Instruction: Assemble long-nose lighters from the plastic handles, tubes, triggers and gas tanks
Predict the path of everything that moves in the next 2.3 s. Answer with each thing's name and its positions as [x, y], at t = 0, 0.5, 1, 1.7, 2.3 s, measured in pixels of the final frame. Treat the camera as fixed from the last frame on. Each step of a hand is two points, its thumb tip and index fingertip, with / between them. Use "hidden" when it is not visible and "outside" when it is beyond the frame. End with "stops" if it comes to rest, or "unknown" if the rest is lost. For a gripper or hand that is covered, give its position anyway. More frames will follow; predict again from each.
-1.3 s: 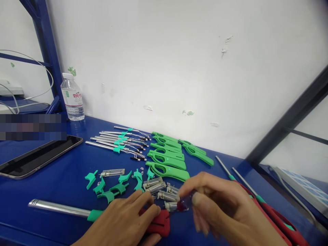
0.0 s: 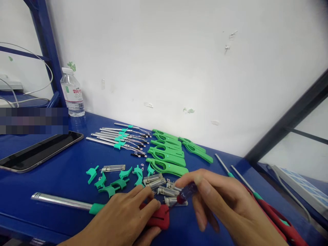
left hand: [178, 211]/[178, 188] [183, 212]/[179, 189] [151, 214]/[157, 208] [157, 219]/[158, 208] [159, 223]/[158, 208]
right hand: [186, 172]/[175, 196] [174, 185]/[178, 197] [178, 167]/[206, 193] [177, 172]/[202, 196] [180, 183]/[187, 201]

